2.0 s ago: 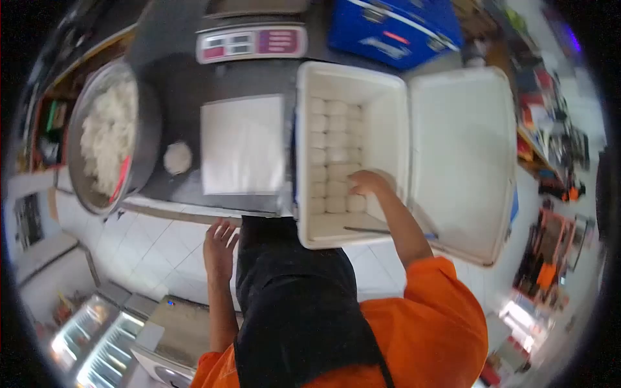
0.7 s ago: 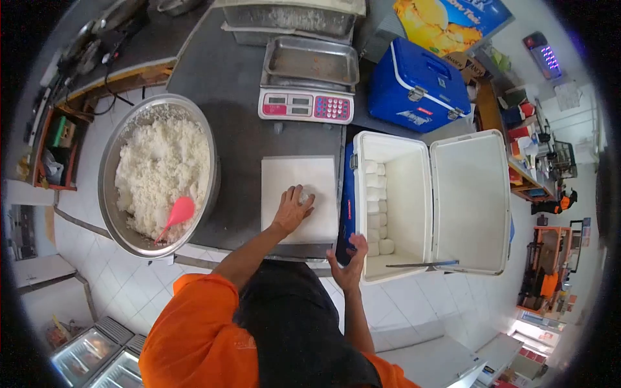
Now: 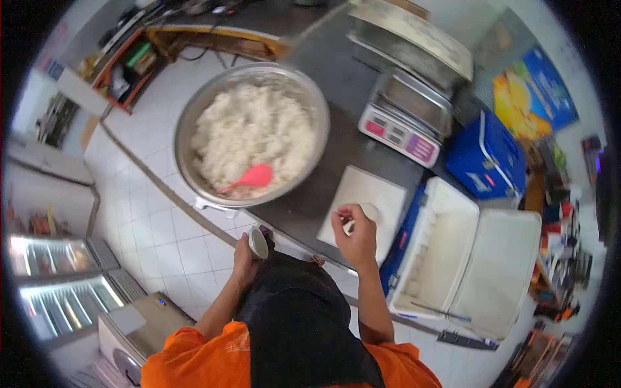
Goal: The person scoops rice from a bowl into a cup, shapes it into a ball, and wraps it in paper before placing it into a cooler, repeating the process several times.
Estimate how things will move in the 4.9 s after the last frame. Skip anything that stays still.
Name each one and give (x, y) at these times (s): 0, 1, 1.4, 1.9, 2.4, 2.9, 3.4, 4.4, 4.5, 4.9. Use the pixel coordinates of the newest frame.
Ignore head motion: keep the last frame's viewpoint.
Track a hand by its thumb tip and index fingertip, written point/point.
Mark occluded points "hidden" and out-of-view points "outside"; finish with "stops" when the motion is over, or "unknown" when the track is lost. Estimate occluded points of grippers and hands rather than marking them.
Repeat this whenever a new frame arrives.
small white cup: (257, 242) (170, 186) (170, 175) (164, 169) (225, 136) (183, 125) (178, 135) (220, 129) (218, 132) (222, 139)
pink rice paddle: (252, 178) (266, 171) (234, 165) (252, 183) (230, 124) (248, 177) (258, 184) (259, 109) (251, 134) (243, 134)
left hand: (249, 237)/(255, 231) (161, 183)/(178, 182) (179, 171)/(178, 169) (174, 171)/(171, 167) (214, 129)/(230, 124) (172, 119)/(187, 112) (169, 131)/(182, 123) (213, 123)/(226, 115) (216, 123)/(228, 117) (222, 124)/(231, 122)
right hand: (334, 214)/(341, 211) (274, 172)/(279, 165) (240, 161)/(246, 158) (253, 176)/(252, 181) (227, 118)/(230, 121) (249, 171)/(255, 170) (252, 171)/(252, 177) (239, 110)/(247, 111) (237, 130)/(242, 137) (222, 130)/(233, 139)

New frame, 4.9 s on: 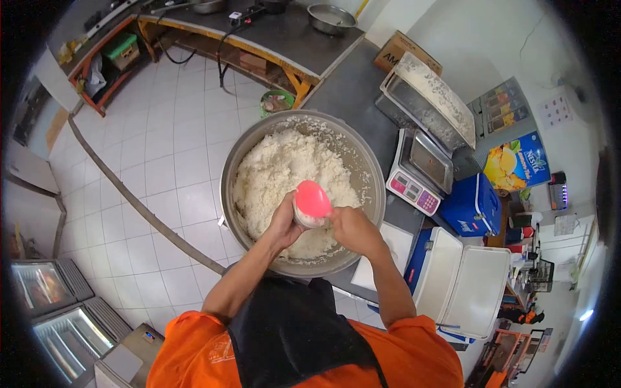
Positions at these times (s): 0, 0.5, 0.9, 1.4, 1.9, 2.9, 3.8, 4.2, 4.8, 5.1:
small white cup: (309, 212) (304, 208) (304, 205) (293, 207) (366, 276) (348, 252) stops
pink rice paddle: (313, 200) (316, 210) (343, 199) (335, 225) stops
left hand: (303, 193)/(315, 192) (295, 192)/(313, 192) (295, 190)/(312, 191) (283, 189)/(299, 190) (317, 228)/(311, 212) (385, 300)/(381, 294) (391, 285)/(384, 270) (373, 279)/(379, 273) (366, 286)/(370, 284) (373, 247)/(376, 242)
right hand: (330, 214)/(334, 221) (334, 231)/(332, 235) (350, 221)/(342, 228) (346, 234)/(356, 225) (347, 290)/(393, 266) (384, 201)/(386, 201) (394, 276)/(394, 276) (393, 287)/(394, 280) (401, 293)/(400, 286) (401, 259)/(401, 258)

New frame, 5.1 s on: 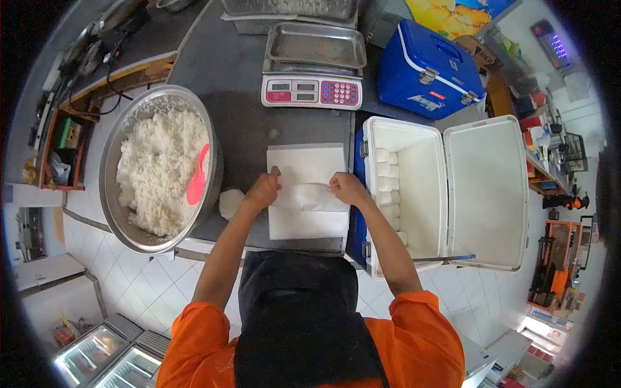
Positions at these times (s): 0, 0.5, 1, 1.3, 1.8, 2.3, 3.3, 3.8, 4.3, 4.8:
molded rice ball: (307, 195) hidden hidden hidden hidden (313, 200) (306, 202) (308, 204) (397, 223) (397, 224)
white wrapping paper sheet: (307, 189) (307, 179) (306, 184) (305, 183) (306, 187) (310, 201) (307, 203) (310, 205) (391, 224) (394, 225)
left hand: (274, 184)/(276, 176) (313, 218)/(313, 204) (306, 217)/(307, 200) (309, 213)/(308, 197) (289, 191)/(294, 180) (305, 220)/(315, 206) (294, 215)/(292, 196) (296, 210)/(301, 200) (392, 210)/(401, 216) (338, 232)/(344, 225)
right hand: (331, 184)/(332, 182) (314, 173)/(315, 164) (310, 207)/(313, 198) (312, 183)/(314, 178) (317, 211)/(314, 205) (318, 211)/(316, 205) (315, 216)/(316, 196) (301, 211)/(322, 192) (402, 233)/(411, 208) (396, 220)/(392, 216)

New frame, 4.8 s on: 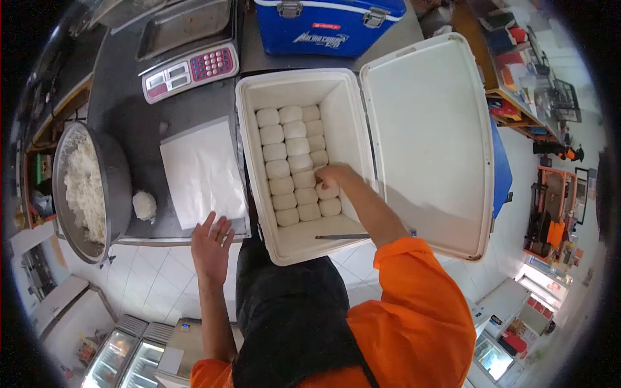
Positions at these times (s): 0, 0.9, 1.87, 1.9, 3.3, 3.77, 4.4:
small white cup: (145, 206) (145, 206) (198, 170) (195, 169) (207, 191) (151, 252) (90, 281)
pink rice paddle: (113, 194) (113, 194) (113, 194) (113, 194) (113, 194) (113, 194) (120, 212)
left hand: (199, 226)/(216, 213) (146, 241)/(150, 236) (212, 186)/(199, 164) (211, 188)/(196, 165) (217, 213)/(213, 192) (145, 259)/(138, 241) (81, 288)/(83, 276)
right hand: (323, 184)/(321, 179) (149, 224)/(144, 187) (224, 254)/(243, 233) (224, 255)/(240, 234) (222, 253)/(221, 240) (111, 237)/(110, 231) (107, 200)/(109, 196)

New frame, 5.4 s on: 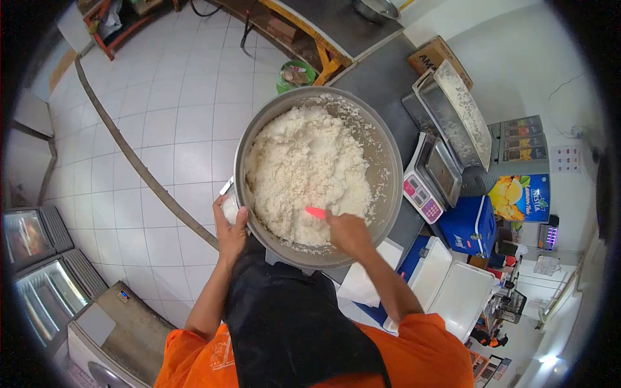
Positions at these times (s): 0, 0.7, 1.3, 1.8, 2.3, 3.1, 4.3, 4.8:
small white cup: (231, 210) (230, 207) (238, 202) (325, 188) (324, 181) (323, 180) (311, 184) (311, 221)
pink rice paddle: (316, 212) (307, 221) (328, 209) (327, 167) (344, 170) (334, 183) stops
left hand: (244, 207)/(227, 196) (243, 206)/(227, 195) (233, 196)/(232, 180) (316, 167)/(333, 165) (313, 163)/(331, 161) (309, 164)/(327, 161) (297, 164)/(320, 166) (295, 181)/(322, 206)
right hand: (335, 224)/(335, 221) (315, 226)/(303, 226) (334, 216)/(325, 217) (357, 177)/(355, 173) (367, 204)/(361, 200) (348, 207)/(342, 208) (366, 217)/(361, 211) (375, 195)/(361, 192)

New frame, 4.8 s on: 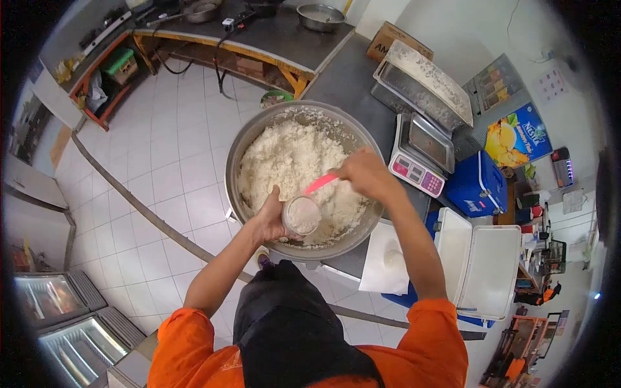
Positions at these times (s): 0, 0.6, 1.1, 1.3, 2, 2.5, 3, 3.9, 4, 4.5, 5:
small white cup: (302, 216) (370, 254) (354, 242) stops
left hand: (277, 184)/(309, 202) (330, 236)/(346, 240) (369, 280)/(364, 280) (379, 280)/(371, 280) (388, 277)/(387, 272) (384, 247)/(385, 240) (394, 272)/(401, 260) (380, 269)/(383, 258) (379, 263)/(381, 254) (384, 266)/(388, 256) (394, 260)/(391, 255)
right hand: (346, 174)/(333, 175) (353, 269)/(403, 240) (378, 261)/(392, 243) (403, 279)/(407, 272) (411, 274)/(409, 268) (404, 256)/(405, 254) (403, 238)/(401, 230) (395, 270)/(399, 264) (395, 269)/(398, 263) (396, 271)/(402, 259) (399, 259)/(403, 256)

